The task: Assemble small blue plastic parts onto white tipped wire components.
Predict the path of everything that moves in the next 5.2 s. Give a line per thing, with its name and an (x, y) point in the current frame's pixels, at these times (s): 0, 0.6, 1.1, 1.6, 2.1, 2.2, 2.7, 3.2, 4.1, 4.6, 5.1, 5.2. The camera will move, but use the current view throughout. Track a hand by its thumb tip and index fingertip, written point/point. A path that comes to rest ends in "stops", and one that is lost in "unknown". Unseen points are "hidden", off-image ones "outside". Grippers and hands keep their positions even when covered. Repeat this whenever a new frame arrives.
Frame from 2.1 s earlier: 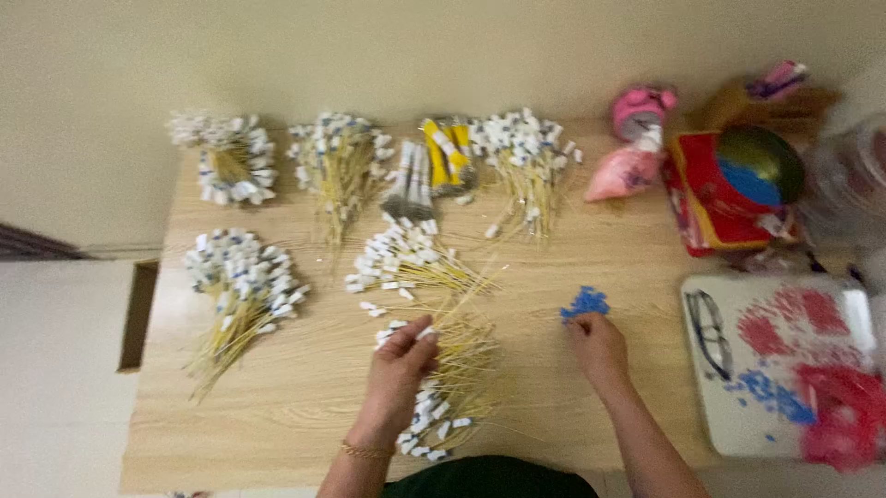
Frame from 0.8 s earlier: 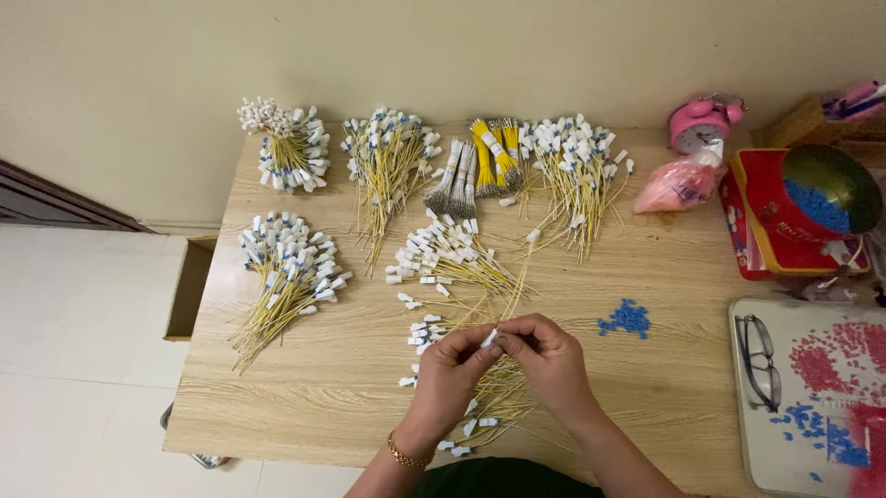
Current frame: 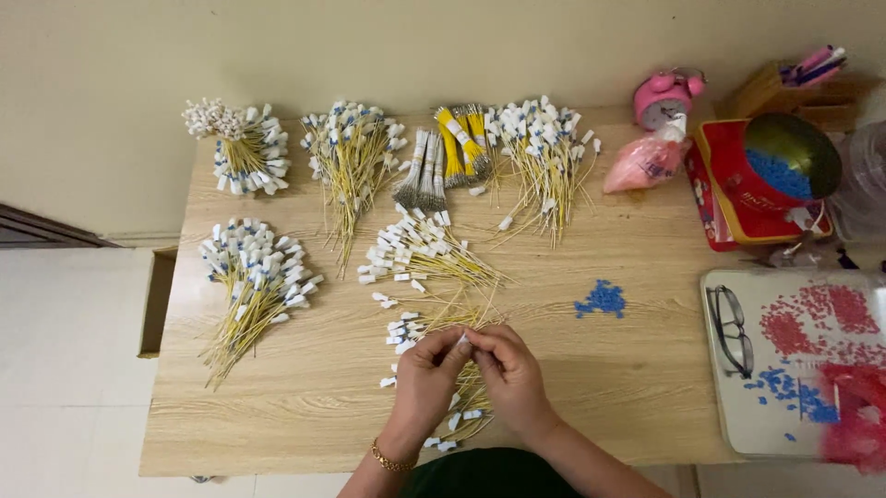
yellow wire with white connector: (478, 322) (416, 335) hidden hidden hidden hidden hidden hidden hidden hidden hidden hidden
yellow wire with white connector: (401, 302) (401, 302) (394, 302) (421, 302) (466, 303) (468, 304) (476, 309) (474, 306) hidden hidden hidden hidden
small blue plastic part: hidden hidden hidden (582, 316) (479, 329) (462, 327) (462, 325) (461, 324) hidden hidden hidden hidden
left hand: (466, 348)/(473, 334) (412, 345)/(410, 330) (385, 310)/(388, 299) (410, 314)/(420, 303) (459, 334)/(465, 322) (458, 337)/(466, 324) (465, 343)/(472, 329) (459, 338)/(469, 322) (403, 321)/(399, 314) (395, 323)/(402, 315) (401, 326)/(403, 318) (402, 325)/(405, 317)
right hand: (475, 356)/(463, 336) (582, 334)/(585, 322) (581, 328)/(591, 322) (581, 327)/(586, 326) (482, 340)/(478, 325) (466, 337)/(461, 326) (475, 332)/(468, 320) (466, 349)/(458, 318) (569, 322)/(579, 320) (578, 327)/(584, 315) (579, 304)/(579, 303) (577, 304)/(581, 302)

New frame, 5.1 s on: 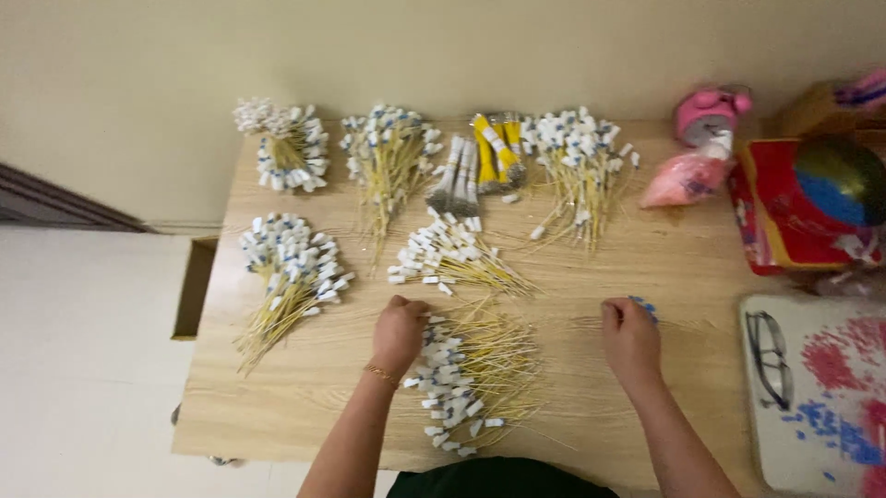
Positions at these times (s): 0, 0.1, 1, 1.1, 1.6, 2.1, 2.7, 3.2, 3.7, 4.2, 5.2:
yellow wire with white connector: (439, 317) (438, 316) (491, 297) (500, 298) (508, 309) (509, 309) (503, 314) (452, 326) hidden hidden hidden
yellow wire with white connector: hidden hidden (453, 283) (453, 283) (453, 283) (453, 283) (453, 283) (453, 283) (450, 284) (472, 309) (508, 305)
left hand: (425, 321)/(426, 313) (426, 320)/(429, 313) (466, 318)/(475, 311) (479, 326)/(486, 315) (497, 338)/(501, 330) (499, 338)/(501, 330) (494, 338)/(501, 326) (450, 339)/(446, 321) (442, 292)/(443, 287) (465, 319)/(464, 308) (493, 331)/(494, 321)
right hand: (607, 311)/(607, 310) (605, 311)/(609, 309) (570, 304)/(558, 296) (537, 312)/(524, 305) (524, 317)/(515, 309) (513, 326)/(506, 313) (501, 342)/(492, 324) (602, 309)/(616, 306) (593, 306)/(600, 305) (532, 309)/(529, 296) (506, 324)/(500, 308)

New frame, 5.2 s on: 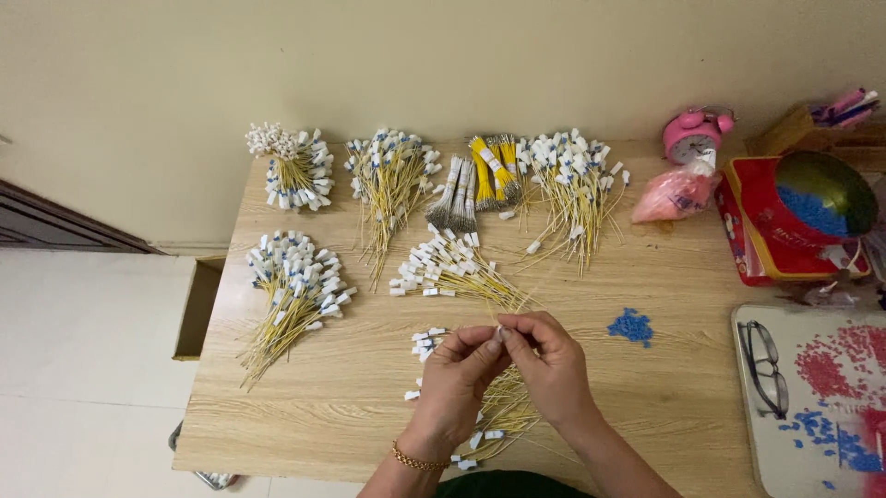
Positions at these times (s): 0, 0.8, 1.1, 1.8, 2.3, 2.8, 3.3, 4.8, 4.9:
yellow wire with white connector: (507, 320) (464, 346) hidden hidden hidden hidden hidden hidden hidden
yellow wire with white connector: (443, 293) (443, 293) (433, 295) (462, 291) (485, 324) (495, 329) (485, 334) (502, 331) (501, 329)
small blue plastic part: hidden hidden hidden hidden (612, 338) (510, 342) (504, 341) (493, 340) (490, 338)
left hand: (493, 346)/(494, 336) (452, 359)/(452, 353) (422, 312)/(421, 300) (449, 301)/(451, 294) (469, 344)/(471, 328) (482, 350)/(486, 335) (477, 352)/(481, 344) (492, 351)/(499, 340) (492, 349)/(498, 339)
right hand: (505, 339)/(499, 324) (516, 373)/(512, 347) (615, 355)/(617, 344) (609, 345)/(619, 345) (610, 345)/(616, 342) (514, 356)/(510, 335) (513, 349)/(506, 340) (499, 361)/(490, 340) (498, 359)/(490, 337)

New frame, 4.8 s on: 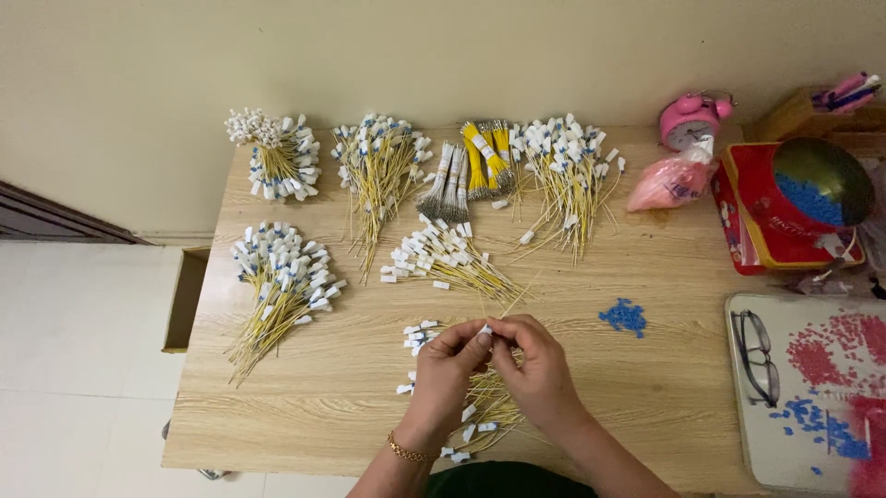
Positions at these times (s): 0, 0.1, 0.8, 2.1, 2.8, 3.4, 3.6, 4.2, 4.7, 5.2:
yellow wire with white connector: (453, 286) (453, 286) (449, 286) (494, 306) (498, 320) (454, 329) hidden hidden hidden hidden
yellow wire with white connector: hidden hidden hidden hidden hidden hidden (402, 289) (443, 272) (462, 306) (485, 312)
small blue plastic part: hidden hidden hidden hidden hidden hidden hidden (600, 319) (594, 314) (534, 313)
left hand: (487, 339)/(494, 328) (487, 337)/(493, 327) (442, 304)/(442, 290) (465, 323)/(479, 322) (484, 340)/(493, 337) (444, 338)/(445, 335) (400, 307)/(393, 290) (434, 276)/(433, 269) (446, 325)/(443, 299) (465, 330)/(467, 316)
right hand: (494, 349)/(485, 328) (493, 347)/(484, 325) (612, 340)/(613, 330) (500, 330)/(492, 317) (494, 345)/(486, 326) (539, 360)/(531, 342) (610, 338)/(610, 329) (609, 335)/(605, 324) (592, 321)/(598, 316) (535, 324)/(531, 310)

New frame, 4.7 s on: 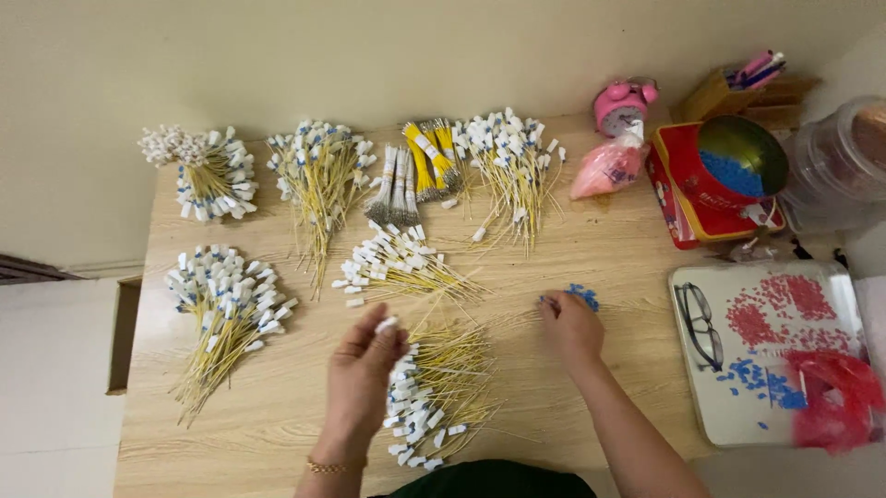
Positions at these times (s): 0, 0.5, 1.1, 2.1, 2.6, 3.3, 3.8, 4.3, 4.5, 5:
yellow wire with white connector: (407, 313) (432, 315) (437, 315) (449, 325) (445, 321) hidden hidden hidden hidden hidden
yellow wire with white connector: hidden hidden hidden hidden hidden hidden (424, 238) (451, 253) (453, 261) (443, 289)
small blue plastic part: (543, 299) (481, 309) (451, 332) hidden hidden hidden hidden hidden hidden hidden
left hand: (392, 335)/(387, 308) (413, 337)/(414, 322) (420, 346)/(423, 325) (443, 356)/(446, 340) (437, 349)/(440, 333) (411, 320)/(412, 305) (434, 258)/(431, 254) (439, 264)/(441, 253) (427, 287)/(431, 267) (434, 324)/(440, 306)
right hand: (541, 306)/(546, 301) (484, 320)/(478, 307) (455, 338)/(449, 329) (449, 335)/(442, 333) (440, 346)/(436, 330) (562, 328)/(565, 318) (558, 310)/(563, 311) (502, 285)/(495, 273) (467, 294)/(457, 280) (443, 312)/(433, 301)

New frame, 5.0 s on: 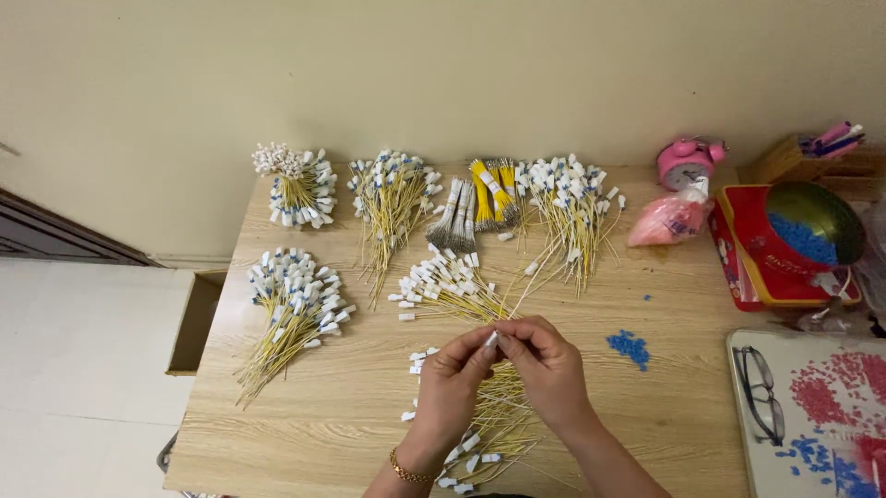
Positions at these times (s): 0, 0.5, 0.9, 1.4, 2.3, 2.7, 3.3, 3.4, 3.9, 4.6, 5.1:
yellow wire with white connector: (418, 317) (418, 317) (418, 317) (422, 324) (417, 321) (466, 334) (486, 331) (486, 332) (489, 330) (455, 359) hidden
small blue plastic part: (647, 296) (647, 296) (647, 296) (642, 310) (561, 306) (472, 344) (478, 351) (480, 351) hidden hidden hidden
left hand: (494, 351)/(501, 335) (498, 346)/(503, 327) (478, 350)/(481, 341) (416, 336)/(414, 325) (413, 330)/(411, 318) (451, 353)/(454, 333) (460, 352)/(475, 340) (462, 356)/(479, 342) (473, 357)/(486, 343) (441, 378)/(442, 368) (397, 329)/(389, 311)
right hand: (503, 342)/(495, 330) (504, 348)/(496, 327) (504, 350)/(492, 326) (646, 309)/(647, 317) (565, 317)/(565, 303) (482, 358)/(475, 342) (487, 358)/(482, 347) (489, 357)/(482, 346) (487, 360)/(478, 338) (606, 350)/(610, 342) (629, 347)/(633, 351)

